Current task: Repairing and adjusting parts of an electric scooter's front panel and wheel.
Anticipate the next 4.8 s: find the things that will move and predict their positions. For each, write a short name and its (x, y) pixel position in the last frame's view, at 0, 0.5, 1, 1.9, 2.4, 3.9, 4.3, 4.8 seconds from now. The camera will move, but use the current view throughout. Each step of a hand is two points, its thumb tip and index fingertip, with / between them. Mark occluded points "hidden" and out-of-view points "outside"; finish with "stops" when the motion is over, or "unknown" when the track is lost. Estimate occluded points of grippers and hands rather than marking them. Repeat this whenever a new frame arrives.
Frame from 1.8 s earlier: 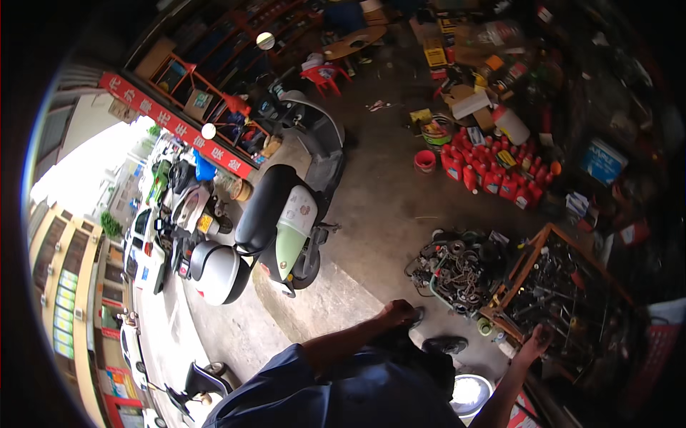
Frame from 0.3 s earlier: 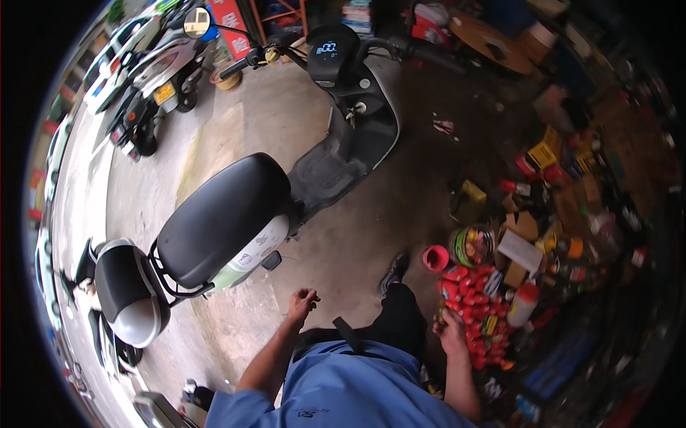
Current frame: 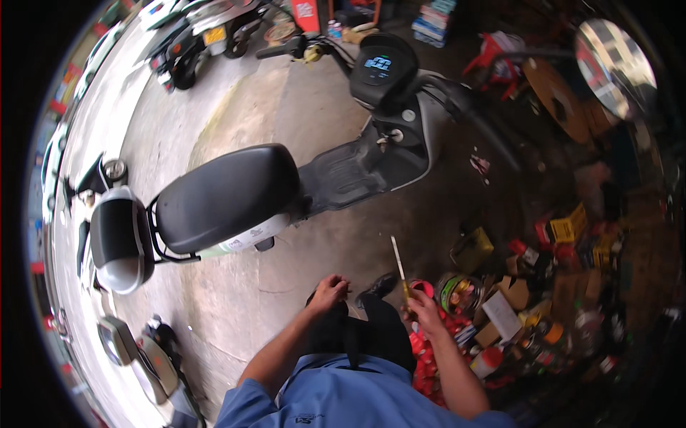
yellow-handled screwdriver: (404, 280) (361, 245) (344, 234) (337, 170) (337, 173) (337, 170) stops
left hand: (345, 280)/(348, 286) (359, 238)/(367, 248) (343, 231)/(348, 241) (337, 171)/(333, 173) (336, 173)/(333, 170) (338, 171)/(334, 167) (340, 170)/(336, 167) (337, 171)/(337, 159)
right hand: (410, 298)/(407, 290) (395, 253)/(396, 243) (434, 165)/(446, 149) (435, 147)/(448, 133) (433, 142)/(439, 131) (405, 178)/(407, 173) (409, 177)/(409, 176) (414, 175)/(415, 172)

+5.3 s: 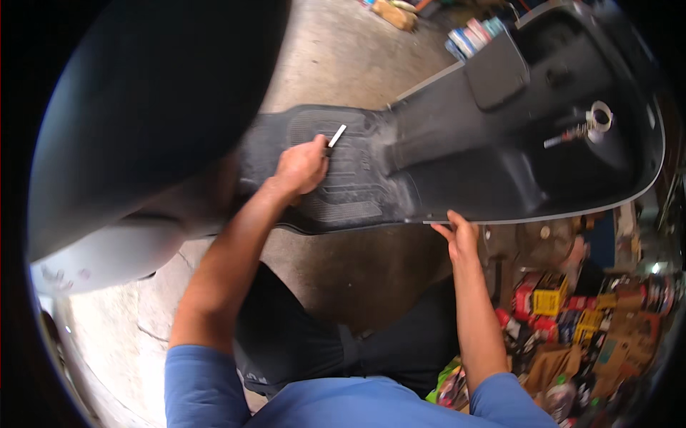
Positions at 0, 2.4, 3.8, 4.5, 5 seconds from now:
yellow-handled screwdriver: (330, 144) hidden (314, 182) stops
right hand: (451, 213)/(452, 204) (462, 212)/(459, 209) (468, 208)/(475, 200) (466, 203)/(481, 194) (492, 200)/(521, 186)

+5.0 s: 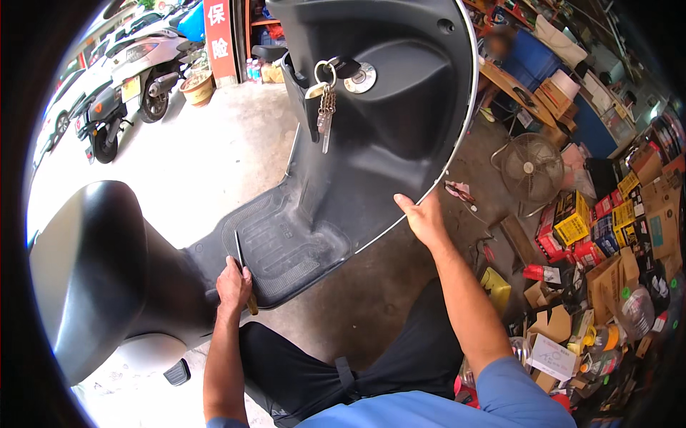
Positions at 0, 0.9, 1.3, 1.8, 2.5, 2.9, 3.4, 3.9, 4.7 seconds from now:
yellow-handled screwdriver: (243, 273) (241, 267) (242, 261) (255, 241) stops
left hand: (245, 268)/(236, 266) (246, 266)/(234, 262) (246, 255)/(235, 250) (319, 243)/(315, 234) (299, 259)/(298, 252) (298, 242)/(298, 245) (284, 239)/(293, 243) (281, 250)/(278, 259) (269, 252)/(265, 262)
right hand: (398, 199)/(421, 164) (420, 178)/(437, 142) (418, 183)/(438, 154) (430, 127)/(469, 88) (448, 78)/(463, 48) (458, 107)/(475, 61) (353, 265)/(348, 259) (447, 307)/(448, 302) (494, 289)/(492, 293)

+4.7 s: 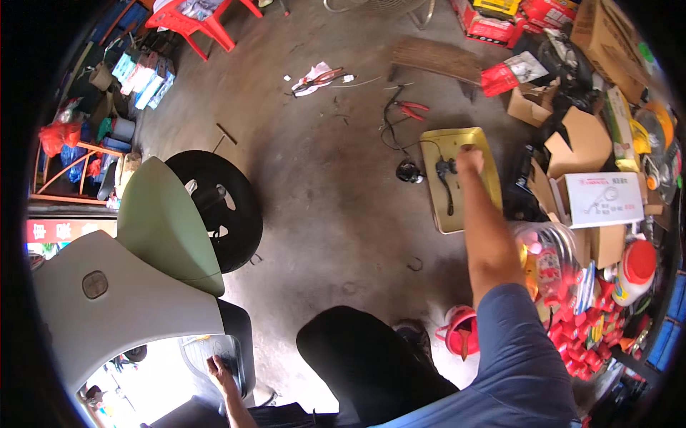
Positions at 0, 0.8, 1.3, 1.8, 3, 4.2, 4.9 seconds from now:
yellow-handled screwdriver: (200, 339) (204, 349) (206, 353) (207, 366) (235, 419) outside (106, 409)
left hand: (214, 354)/(220, 361) (189, 341)/(189, 342) (202, 345)/(204, 351) (205, 376)/(212, 376) outside/(268, 419) outside unknown
right hand: (463, 146)/(466, 149) (444, 158)/(445, 159) (473, 161)/(475, 165) (452, 161)/(453, 161) (188, 345)/(188, 347) unknown

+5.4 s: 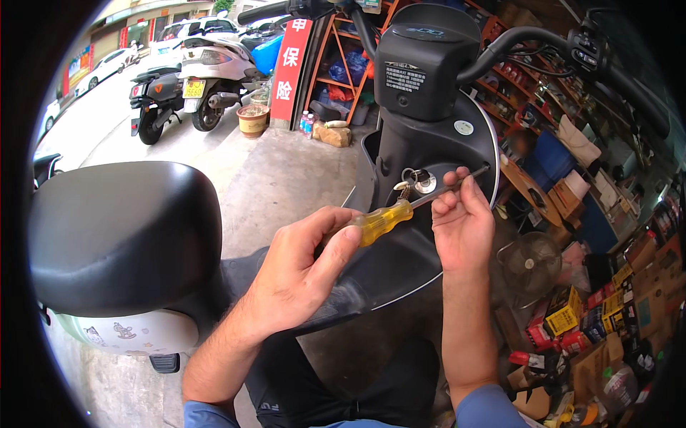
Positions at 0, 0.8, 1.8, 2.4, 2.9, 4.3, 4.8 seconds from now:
yellow-handled screwdriver: (413, 205) (412, 185) (408, 182) (412, 180) (407, 184) (412, 186) (421, 176)
left hand: (354, 233)/(357, 229) (340, 210)/(336, 202) (349, 205)/(344, 193) (360, 209)/(345, 191) (349, 187)/(349, 205) (374, 209)/(370, 182) (369, 203)/(381, 161)
right hand: (471, 179)/(460, 170) (458, 170)/(440, 168) (463, 166)/(446, 165) (467, 164)/(450, 160) (468, 173)/(449, 167) (471, 176)/(499, 138) (476, 181)/(502, 137)

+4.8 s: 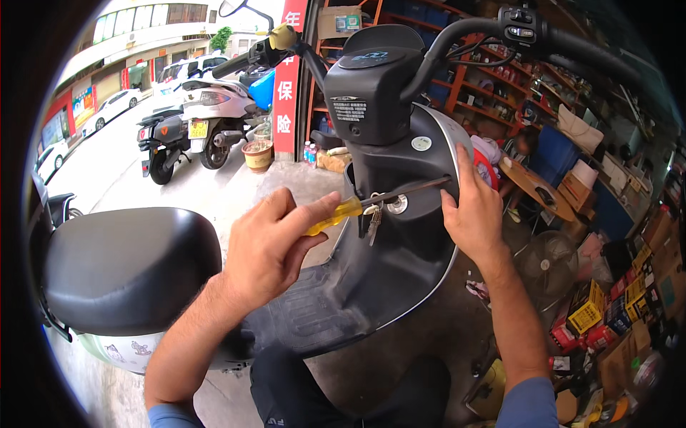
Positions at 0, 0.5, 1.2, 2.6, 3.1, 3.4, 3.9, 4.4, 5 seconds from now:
yellow-handled screwdriver: (367, 202) (366, 205) (362, 211) (357, 206) (360, 209) (364, 210) (362, 213) stops
left hand: (322, 234)/(325, 196) (321, 232)/(319, 203) (329, 237)/(326, 220) (325, 235)/(314, 206) (320, 233)/(309, 220) (307, 214)/(311, 229) (314, 233)/(311, 222) (316, 220)/(320, 235) (328, 234)/(316, 225)
right hand: (447, 194)/(464, 144) (446, 195)/(463, 145) (448, 194)/(464, 146) (449, 188)/(460, 148) (449, 201)/(467, 166) stops

